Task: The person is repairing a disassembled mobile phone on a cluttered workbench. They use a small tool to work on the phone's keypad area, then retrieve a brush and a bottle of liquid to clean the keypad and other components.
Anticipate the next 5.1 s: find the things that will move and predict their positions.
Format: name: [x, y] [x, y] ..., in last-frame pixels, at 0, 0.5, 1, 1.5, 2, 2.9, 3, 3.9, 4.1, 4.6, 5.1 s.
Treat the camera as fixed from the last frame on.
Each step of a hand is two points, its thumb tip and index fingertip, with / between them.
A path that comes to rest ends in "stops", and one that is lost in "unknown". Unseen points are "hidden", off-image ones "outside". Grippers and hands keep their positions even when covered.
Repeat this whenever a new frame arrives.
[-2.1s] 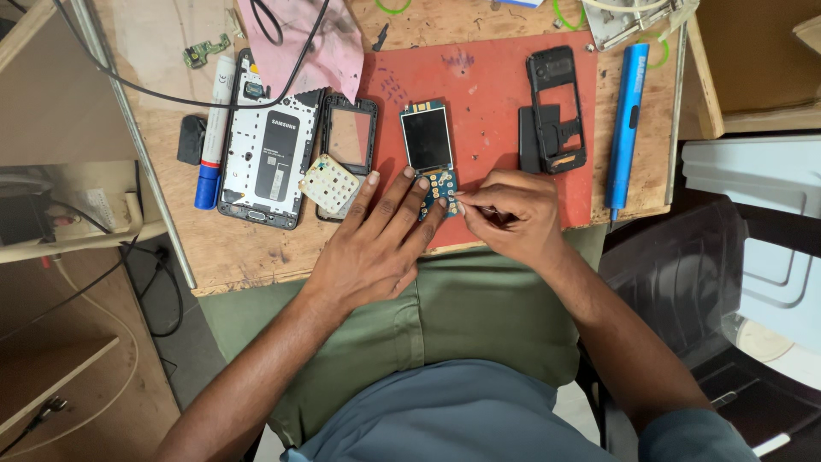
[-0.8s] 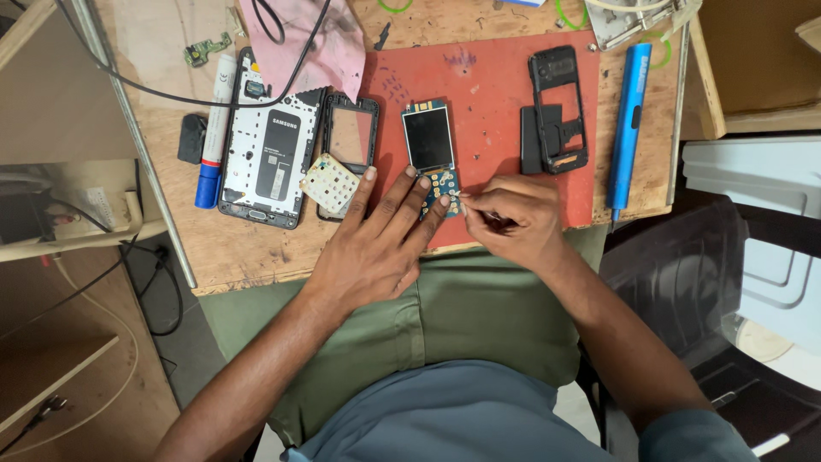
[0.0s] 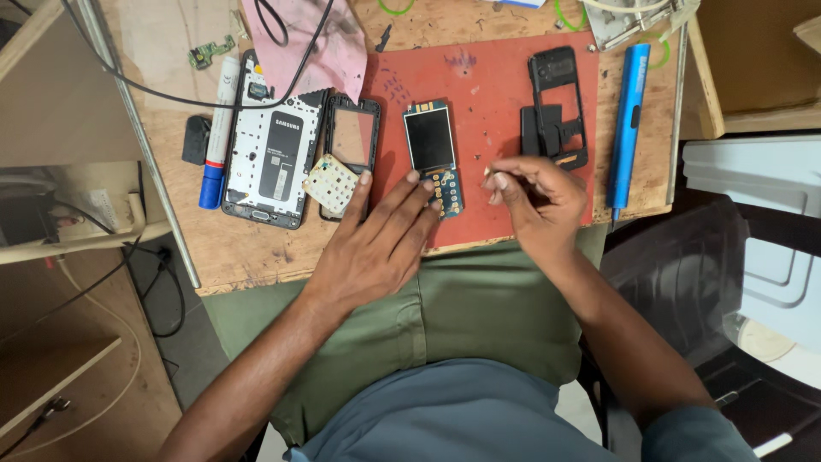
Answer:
small metal scalpel blade: [491, 173] [455, 283] [493, 191] [487, 187] [472, 200] [467, 196] [466, 203] [464, 209] stops
left hand: [419, 243]/[431, 204] [403, 315]/[414, 309] [190, 342]/[178, 344] [256, 267]/[249, 233] [425, 260]/[437, 192] stops
right hand: [500, 173]/[498, 162] [462, 277]/[463, 276] [501, 188]/[497, 178] [490, 191]/[492, 185] [479, 201]/[482, 197] [474, 201]/[482, 202] [471, 204]/[477, 203] [466, 214]/[480, 214] [467, 218]/[477, 217] [474, 216]/[483, 215] [472, 219]/[488, 221]

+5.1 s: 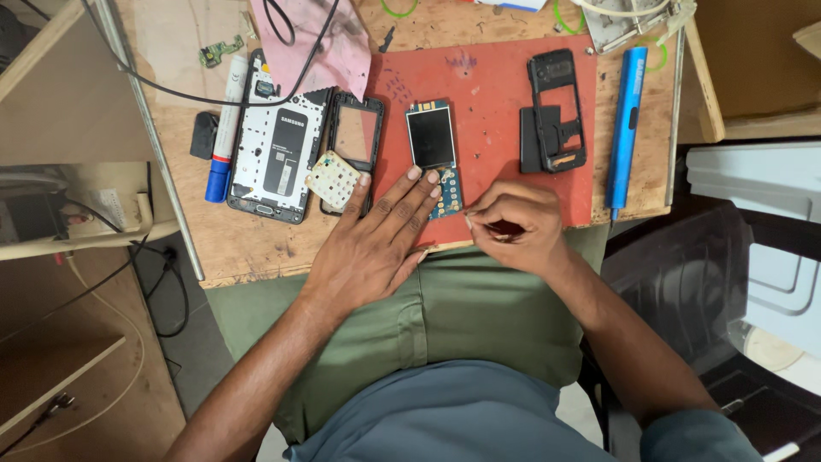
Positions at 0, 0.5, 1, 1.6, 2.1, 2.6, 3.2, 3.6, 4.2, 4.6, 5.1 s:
small metal scalpel blade: [463, 212] [466, 210] [466, 207] [449, 214] [446, 216] [436, 220] [431, 221] [433, 219] stops
right hand: [469, 220]/[484, 221] [472, 215]/[483, 217] [475, 206]/[480, 203] [461, 216]/[455, 211] [455, 219]/[449, 213] [446, 221]/[442, 215] [444, 225]/[439, 217] [446, 224]/[441, 216] [455, 221]/[451, 217] [445, 219]/[452, 224] [446, 220]/[444, 215]

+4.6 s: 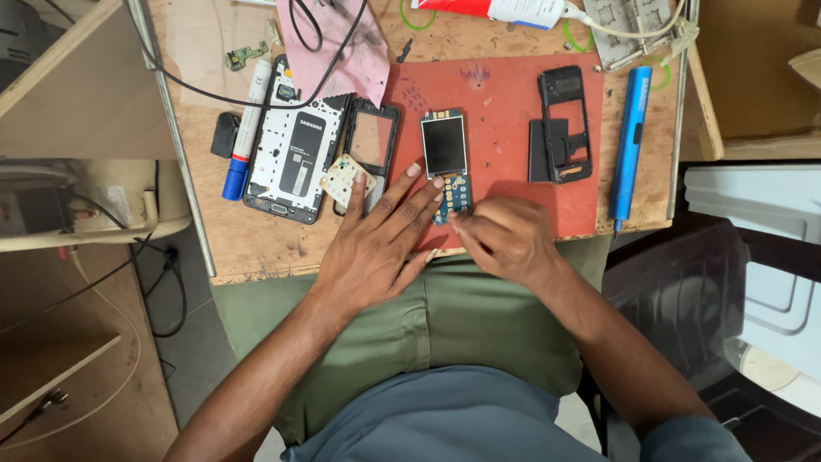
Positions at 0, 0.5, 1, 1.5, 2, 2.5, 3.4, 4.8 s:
small metal scalpel blade: [450, 217] [447, 218] [444, 219] [445, 215] [443, 219] [444, 218] [438, 229] [496, 179]
left hand: [431, 258]/[436, 197] [429, 258]/[436, 196] [432, 257]/[437, 194] [430, 259]/[436, 195] [429, 259]/[436, 193] [431, 259]/[438, 194] [433, 257]/[437, 195] [434, 264]/[457, 220]
right hand: [454, 219]/[461, 223] [454, 220]/[453, 215] [449, 224]/[451, 221] [451, 217]/[454, 218] [447, 227]/[448, 222] [451, 223]/[451, 217] [448, 239]/[446, 234] [506, 191]/[506, 178]

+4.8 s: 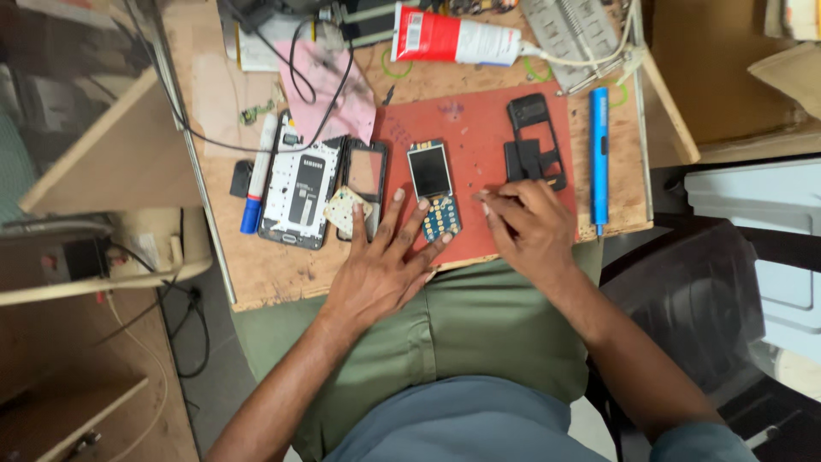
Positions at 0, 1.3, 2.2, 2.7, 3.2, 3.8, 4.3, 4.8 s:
small metal scalpel blade: [477, 196] hidden [488, 214] stops
black cleaning brush: hidden hidden [286, 398] [430, 275] [446, 241] [418, 253] [430, 243] [417, 230]
left hand: [430, 277]/[446, 236] [268, 62]/[250, 3] [276, 446]/[282, 408] [224, 404]/[215, 388] [246, 347]/[252, 318] [248, 328]/[267, 290] [246, 335]/[266, 295] [247, 348]/[260, 315]
right hand: [487, 206]/[485, 194] [468, 239]/[461, 212] [362, 343]/[335, 320] [439, 291]/[440, 286] [449, 244]/[453, 241] [425, 260]/[429, 253] [433, 255]/[438, 246] [422, 246]/[434, 243]

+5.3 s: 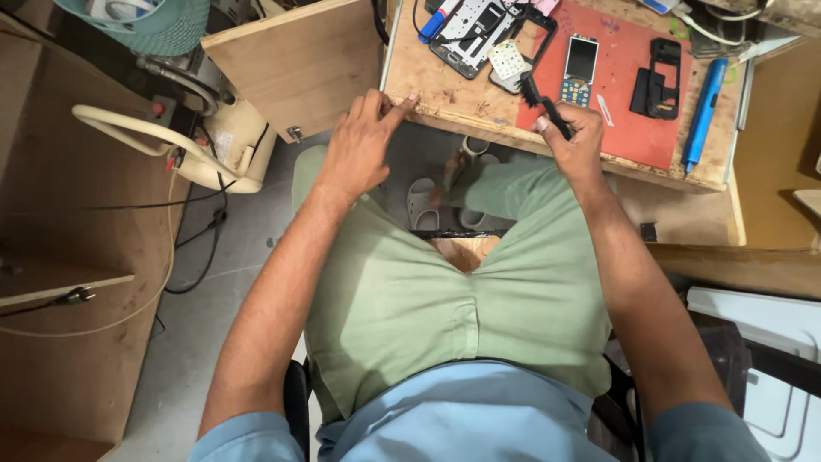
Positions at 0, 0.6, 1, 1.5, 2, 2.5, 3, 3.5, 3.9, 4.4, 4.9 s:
black cleaning brush: [546, 105] [546, 108] [545, 112] [543, 113] [541, 116] [542, 118] [538, 133] [533, 140] [523, 138] [528, 148] [534, 160]
left hand: [376, 158]/[413, 97] [380, 150]/[414, 96] [387, 160]/[413, 95] [380, 153]/[413, 94] [376, 153]/[412, 99] [371, 152]/[410, 94] [362, 152]/[403, 95] [329, 184]/[335, 172] [391, 159]/[390, 156] [403, 142]/[401, 138] [369, 172]/[370, 167]
right hand: [542, 120]/[541, 126] [540, 123]/[544, 130] [539, 124]/[546, 129] [540, 125]/[544, 130] [537, 128]/[542, 132] [537, 127]/[541, 129] [538, 137]/[541, 138] [529, 137]/[533, 138] [529, 127]/[525, 126] [533, 158]/[533, 159] [544, 161]/[542, 163]

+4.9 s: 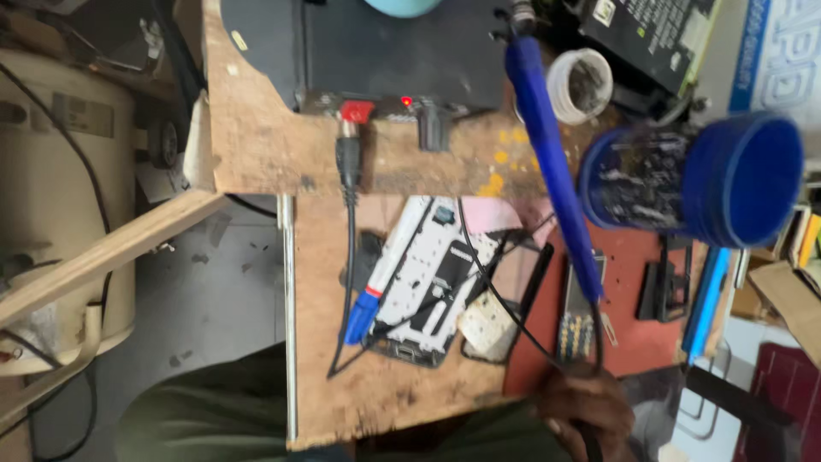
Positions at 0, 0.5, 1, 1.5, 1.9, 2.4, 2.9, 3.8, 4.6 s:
black cleaning brush: [529, 415] [539, 438] outside outside outside outside outside outside outside
clear plastic spray bottle: hidden [184, 321] outside outside outside outside outside outside outside
left hand: [292, 252]/[292, 237] [209, 341]/[210, 307] outside outside outside outside outside outside outside
right hand: [543, 419]/[539, 411] [550, 438]/[537, 419] outside outside outside outside outside outside outside

